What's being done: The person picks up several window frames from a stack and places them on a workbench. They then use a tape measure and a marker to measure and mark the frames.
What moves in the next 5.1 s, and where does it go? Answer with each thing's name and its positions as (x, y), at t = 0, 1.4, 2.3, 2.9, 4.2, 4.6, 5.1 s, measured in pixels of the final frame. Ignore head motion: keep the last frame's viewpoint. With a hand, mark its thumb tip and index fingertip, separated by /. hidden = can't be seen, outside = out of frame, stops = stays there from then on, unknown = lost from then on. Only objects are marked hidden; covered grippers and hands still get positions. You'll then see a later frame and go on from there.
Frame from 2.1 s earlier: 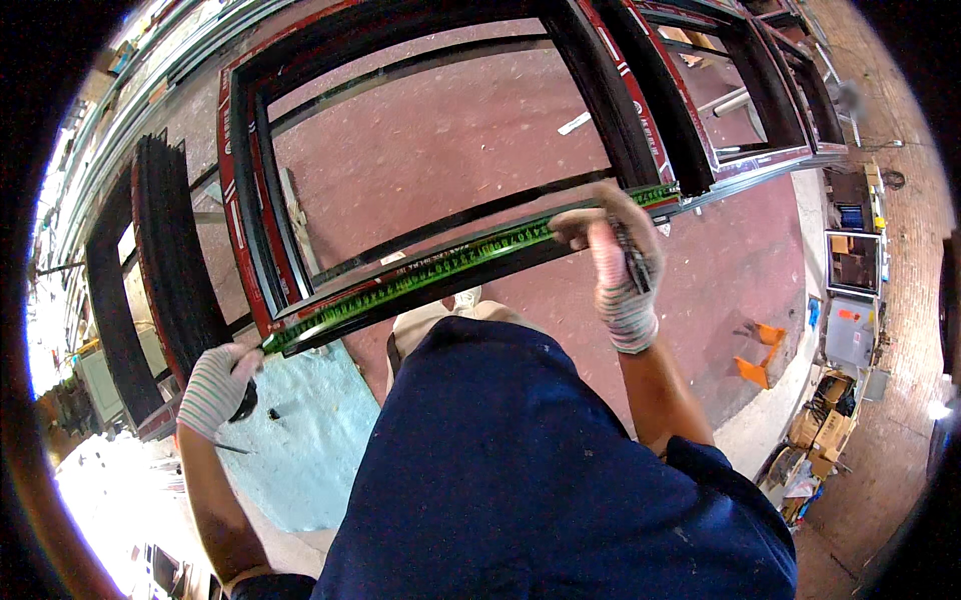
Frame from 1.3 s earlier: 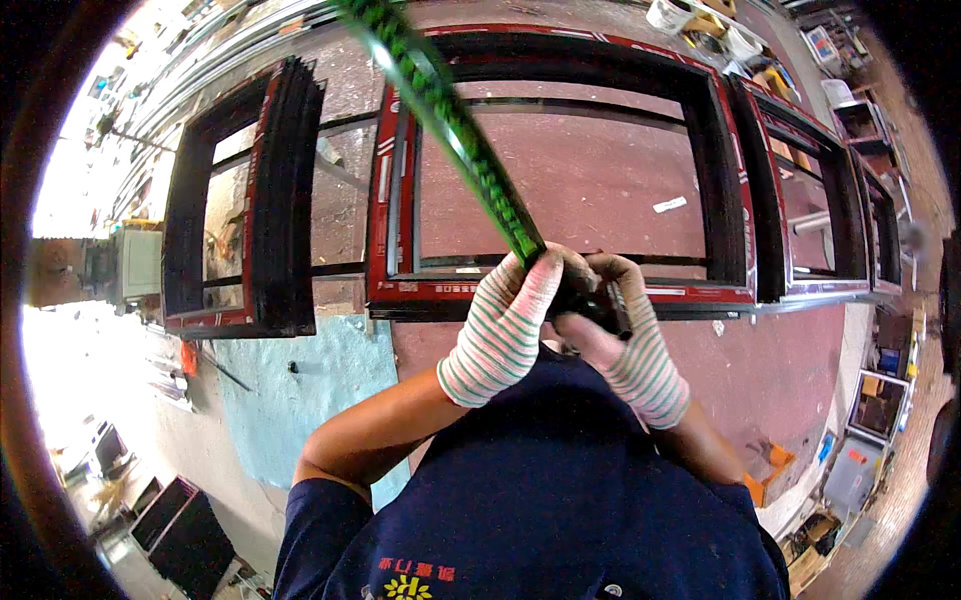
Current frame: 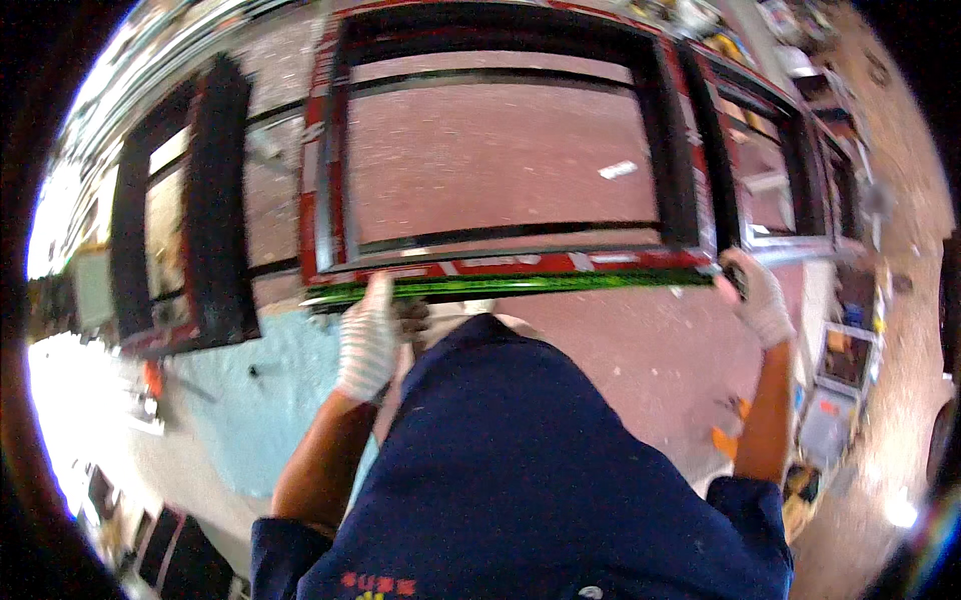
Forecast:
green tape measure: (518, 283) (348, 177) (369, 135) (564, 292) (484, 289) (478, 291) (505, 288)
black marker pen: (736, 279) (573, 280) (605, 216) (665, 327) hidden hidden hidden
large red and black window frame: (503, 147) (503, 147) (519, 115) (574, 138) (527, 123) (507, 114) (533, 133)
left hand: (383, 269)/(414, 284) (427, 235)/(462, 246) (403, 249)/(420, 264) (391, 338)/(384, 353) (393, 302)/(369, 305) (396, 305)/(373, 307) (389, 305)/(366, 310)
right hand: (726, 282)/(732, 265) (526, 285)/(551, 244) (576, 210)/(599, 203) (670, 301)/(653, 286) (609, 253)/(633, 204) (615, 247)/(631, 200) (615, 234)/(635, 198)

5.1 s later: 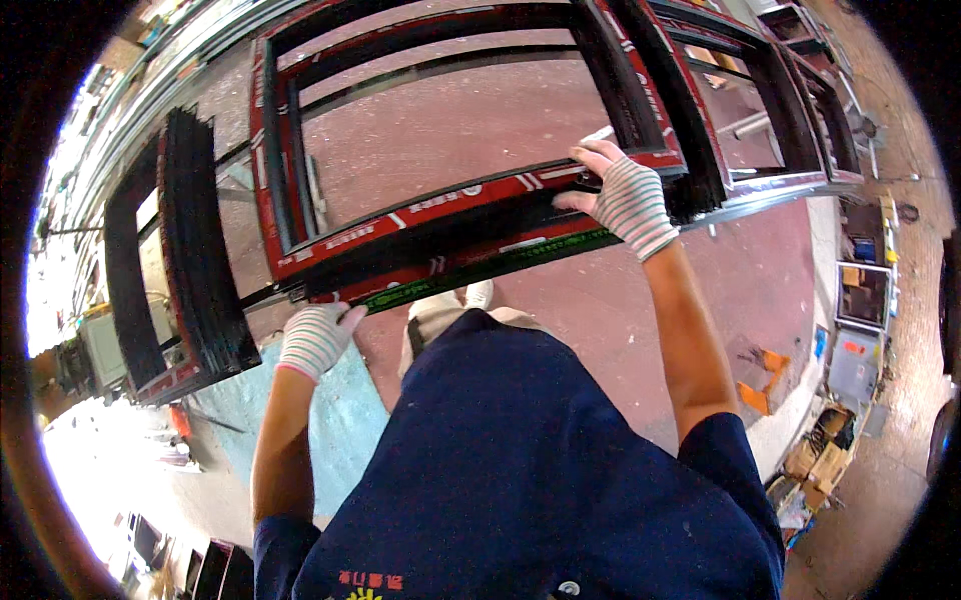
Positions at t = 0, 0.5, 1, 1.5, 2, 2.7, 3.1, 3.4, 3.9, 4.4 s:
green tape measure: (473, 271) (473, 268) (468, 270) (469, 273) (469, 273) (470, 276) (472, 284) (471, 284) (471, 284) (485, 287)
black marker pen: hidden (590, 239) (541, 232) (539, 231) (539, 231) (545, 232) (540, 235) (540, 239) (539, 240) (533, 167)
large red and black window frame: (451, 112) (463, 130) (463, 130) (463, 130) (463, 130) (463, 130) (463, 130) (463, 130) (463, 130) (448, 120)
left hand: (361, 309)/(344, 319) (357, 308)/(339, 316) (355, 307)/(335, 314) (357, 309)/(337, 319) (356, 310)/(337, 319) (360, 320)/(341, 327) (363, 330)/(345, 337) (363, 330)/(347, 336) (364, 330)/(348, 337) (371, 338)/(353, 345)
right hand: (565, 193)/(578, 151) (591, 219)/(564, 229) (515, 247)/(511, 236) (511, 249)/(509, 239) (509, 246)/(508, 236) (515, 245)/(513, 236) (513, 245)/(509, 235) (514, 249)/(509, 240) (513, 253)/(511, 244) (500, 211)/(516, 151)

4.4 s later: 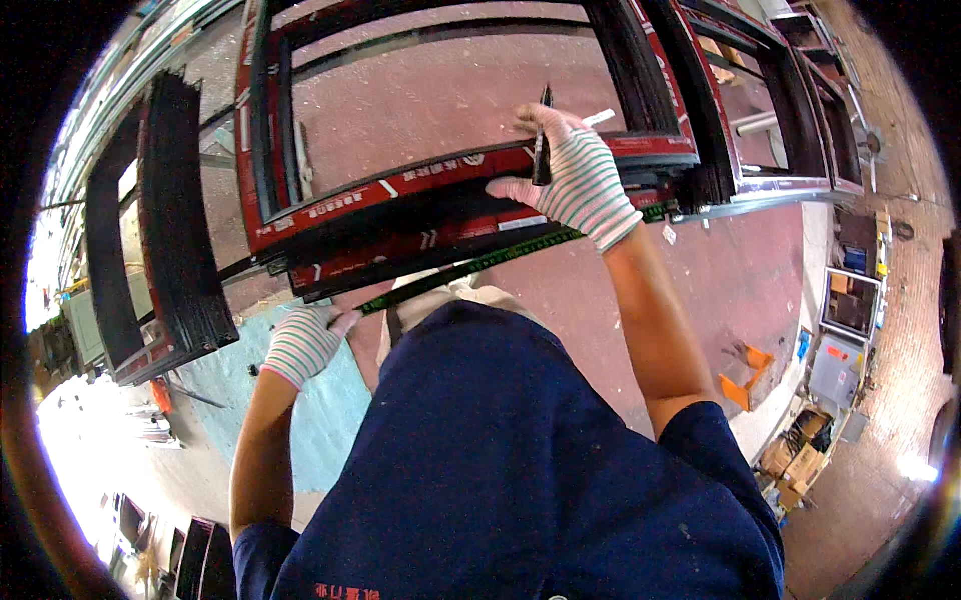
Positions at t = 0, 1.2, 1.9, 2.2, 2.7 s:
green tape measure: (478, 265) (476, 309) (369, 374) (283, 413) (232, 405)
black marker pen: (542, 141) (529, 179) (383, 336) (237, 437) (169, 416)
large red and black window frame: (453, 84) (479, 85) (416, 76) stops
left hand: (353, 315)/(334, 322) (339, 353)/(326, 364) (290, 434)/(292, 440) (260, 483)/(270, 494) (236, 504)/(238, 505)
right hand: (502, 186)/(525, 123) (498, 227)/(517, 165) (348, 307)/(332, 307) (250, 454)/(224, 436) (175, 428)/(165, 419)

